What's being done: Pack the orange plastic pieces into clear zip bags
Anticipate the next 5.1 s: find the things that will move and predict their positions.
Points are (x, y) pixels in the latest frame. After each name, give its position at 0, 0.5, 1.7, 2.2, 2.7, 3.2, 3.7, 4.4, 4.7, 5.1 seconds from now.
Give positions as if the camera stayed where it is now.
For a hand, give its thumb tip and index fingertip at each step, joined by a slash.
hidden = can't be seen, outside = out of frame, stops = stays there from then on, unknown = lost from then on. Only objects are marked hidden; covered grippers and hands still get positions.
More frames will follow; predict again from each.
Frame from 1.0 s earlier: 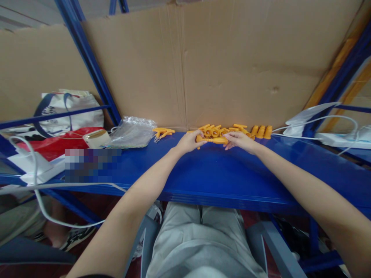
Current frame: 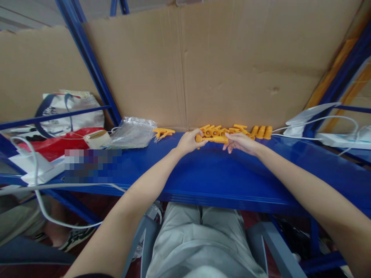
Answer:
orange T-handle corkscrew: (201, 139) (200, 139) (204, 139) (202, 138) (203, 139) (214, 122) (214, 118) (195, 121) (196, 128) (197, 128)
orange plastic corkscrew sleeve: (220, 140) (218, 140) (222, 140) (221, 137) (220, 136) (229, 125) (227, 124) hidden hidden hidden
left hand: (206, 141)/(201, 137) (206, 142)/(200, 139) (212, 142)/(204, 140) (210, 140)/(203, 137) (204, 141)/(202, 134) (171, 142)/(169, 135) (170, 141)/(170, 137) (181, 144)/(182, 143) stops
right hand: (222, 134)/(223, 143) (222, 138)/(223, 140) (224, 129)/(226, 140) (220, 132)/(221, 135) (221, 139)/(222, 133) (227, 129)/(230, 122) (226, 130)/(225, 122) (202, 126)/(196, 123) (200, 135)/(195, 132) (202, 134)/(195, 125)

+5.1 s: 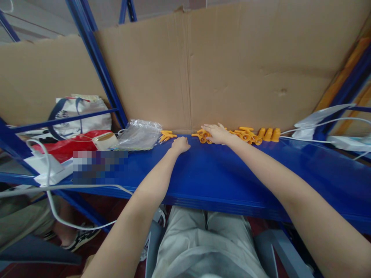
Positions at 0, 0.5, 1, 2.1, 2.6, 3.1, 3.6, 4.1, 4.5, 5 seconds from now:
orange T-handle corkscrew: hidden hidden hidden hidden (190, 146) (196, 147) (204, 145) stops
orange plastic corkscrew sleeve: hidden hidden hidden (271, 143) (269, 147) (259, 142) (233, 144) (229, 143) (226, 144) (226, 145)
left hand: (187, 146)/(188, 146) (187, 146)/(188, 146) (187, 145)/(187, 146) (189, 145)/(188, 147) (186, 143)/(189, 142) (189, 149)/(190, 149) (200, 149)/(202, 146) (203, 148)/(205, 144) stops
right hand: (207, 136)/(200, 127) (262, 125)/(260, 121) unknown

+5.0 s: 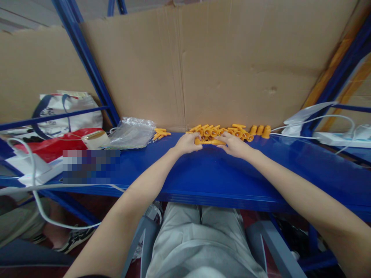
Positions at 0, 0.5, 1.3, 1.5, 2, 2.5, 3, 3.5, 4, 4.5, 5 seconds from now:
left hand: (198, 146)/(200, 142) (198, 144)/(199, 138) (201, 142)/(199, 136) (202, 141)/(199, 135) stops
right hand: (217, 144)/(212, 139) (219, 141)/(218, 135) (219, 137)/(221, 137) (219, 133)/(222, 141) (219, 130)/(221, 144) (219, 141)/(217, 134) (218, 136)/(219, 139) (220, 130)/(222, 144) (219, 137)/(220, 138) (219, 133)/(222, 140) (218, 140)/(219, 135)

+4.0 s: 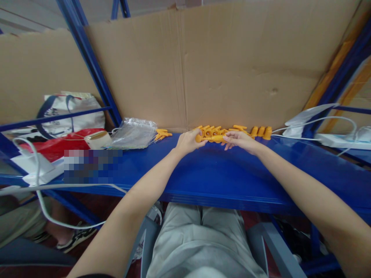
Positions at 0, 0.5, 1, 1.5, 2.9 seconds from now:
orange T-handle corkscrew: (202, 139) (202, 139) (202, 139) (202, 138) (241, 127)
orange plastic corkscrew sleeve: (219, 138) (219, 139) (219, 138) (218, 138) (253, 134)
left hand: (205, 141)/(200, 135) (205, 140)/(200, 135) (205, 141)/(200, 135) (205, 141)/(201, 135) (170, 140)/(161, 134)
right hand: (220, 138)/(221, 139) (220, 134)/(223, 141) (219, 141)/(220, 136) (220, 141)/(222, 139) (252, 136)/(252, 129)

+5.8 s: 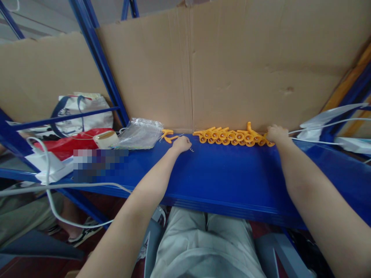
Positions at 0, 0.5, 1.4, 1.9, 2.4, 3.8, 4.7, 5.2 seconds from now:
orange T-handle corkscrew: (190, 148) (190, 148) (191, 148) (192, 147) (187, 140) (204, 144) (208, 142) (208, 141)
orange plastic corkscrew sleeve: hidden hidden (250, 147) (245, 144) (244, 146) (228, 144) (225, 142) (224, 141)
left hand: (188, 144)/(189, 145) (188, 144)/(189, 145) (188, 143)/(190, 145) (188, 143)/(190, 144) (186, 145)/(188, 140) (198, 148)/(200, 143) (205, 146)/(205, 139) (206, 145)/(205, 138)
right hand: (268, 132)/(267, 131) (269, 132)/(271, 130) (255, 139)/(246, 141) (247, 139)/(239, 138) (241, 147)/(242, 144) (228, 147)/(226, 143) (225, 145)/(219, 137) (226, 143)/(220, 136)

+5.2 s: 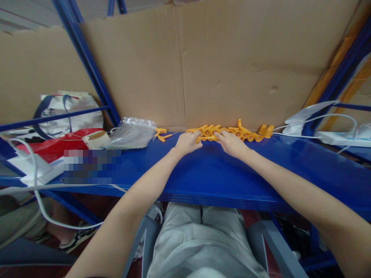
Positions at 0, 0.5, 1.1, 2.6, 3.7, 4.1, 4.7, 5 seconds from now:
left hand: (199, 142)/(198, 136) (199, 142)/(200, 137) (199, 142)/(200, 135) (201, 140)/(198, 135) (202, 140)/(198, 135) (202, 139)/(198, 134) (203, 139)/(198, 135) (208, 140)/(203, 137)
right hand: (218, 140)/(212, 133) (216, 142)/(211, 135) (219, 133)/(217, 137) (217, 133)/(223, 141) (216, 135)/(221, 139) (216, 135)/(219, 135) (217, 132)/(221, 139) (221, 129)/(223, 135)

